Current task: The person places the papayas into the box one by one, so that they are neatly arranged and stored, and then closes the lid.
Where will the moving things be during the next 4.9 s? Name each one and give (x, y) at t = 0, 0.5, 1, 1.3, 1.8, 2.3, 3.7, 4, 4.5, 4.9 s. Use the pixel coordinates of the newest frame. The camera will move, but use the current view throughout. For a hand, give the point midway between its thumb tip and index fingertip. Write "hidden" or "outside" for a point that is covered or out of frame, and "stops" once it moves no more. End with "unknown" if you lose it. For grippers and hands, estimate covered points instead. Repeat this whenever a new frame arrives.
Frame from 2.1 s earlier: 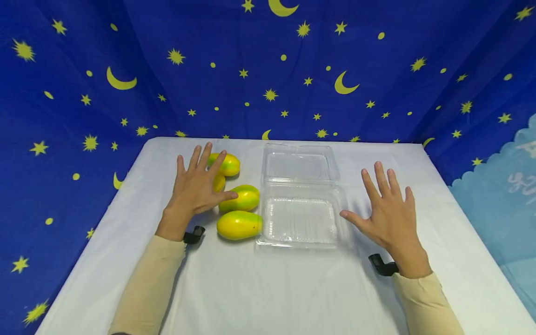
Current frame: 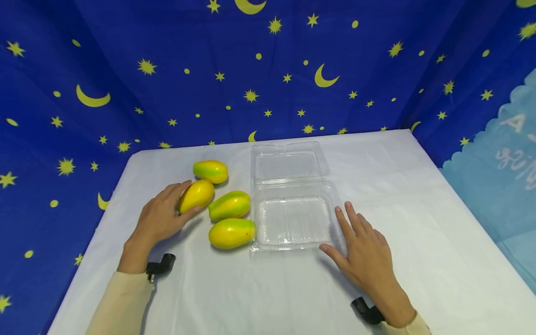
yellow papaya: (197, 196) (197, 196) (197, 196) (198, 195) (197, 195) (193, 196) (201, 186) (221, 178) (251, 181) (265, 185)
left hand: (193, 194) (194, 195) (194, 195) (194, 195) (193, 196) (190, 195) (196, 184) (216, 177) (246, 179) (261, 186)

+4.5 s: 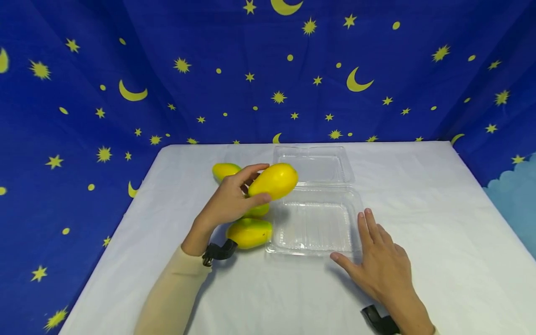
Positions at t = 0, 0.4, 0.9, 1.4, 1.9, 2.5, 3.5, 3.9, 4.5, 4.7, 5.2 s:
yellow papaya: (274, 182) (288, 188) (307, 202) (325, 216) (329, 226) (335, 234) (333, 236) stops
left hand: (269, 180) (284, 189) (303, 201) (322, 213) (326, 223) (333, 233) (330, 232) (328, 228) (302, 191) (281, 176) (253, 160)

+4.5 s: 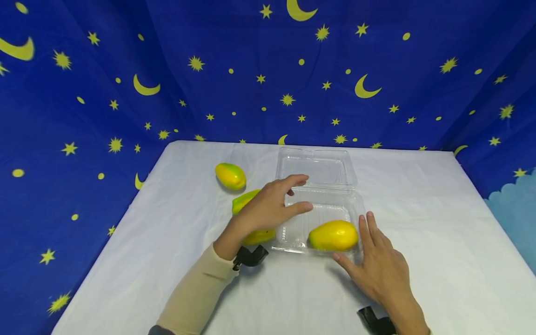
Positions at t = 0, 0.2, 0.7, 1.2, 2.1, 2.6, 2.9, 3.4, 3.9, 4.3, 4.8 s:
left hand: (309, 191) (289, 175) (262, 159) (231, 153) (229, 165) (232, 173) unknown

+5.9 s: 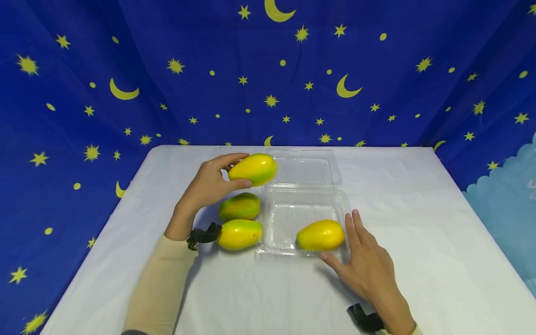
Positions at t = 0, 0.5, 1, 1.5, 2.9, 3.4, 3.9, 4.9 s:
yellow papaya with a green patch: (253, 170) (266, 172) (292, 188) (310, 191) (329, 206) (330, 205) (328, 207) (326, 207)
left hand: (248, 169) (262, 171) (288, 187) (306, 190) (323, 203) (322, 204) (321, 205) (315, 204)

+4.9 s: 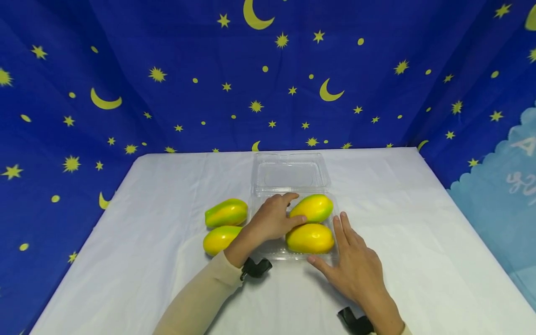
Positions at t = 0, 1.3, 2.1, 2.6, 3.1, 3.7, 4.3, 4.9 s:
left hand: (301, 207) (268, 183) (233, 181) (227, 190) (223, 204) (222, 209) stops

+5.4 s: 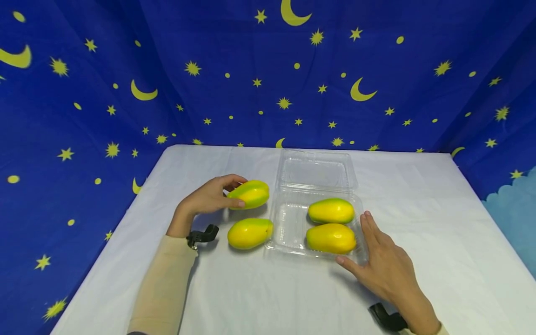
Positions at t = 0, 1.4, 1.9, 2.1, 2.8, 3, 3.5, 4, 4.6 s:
green and yellow striped papaya: (249, 195) (271, 191) (290, 190) (297, 193) (300, 198) stops
left hand: (245, 194) (265, 190) (285, 190) (292, 193) (295, 197) stops

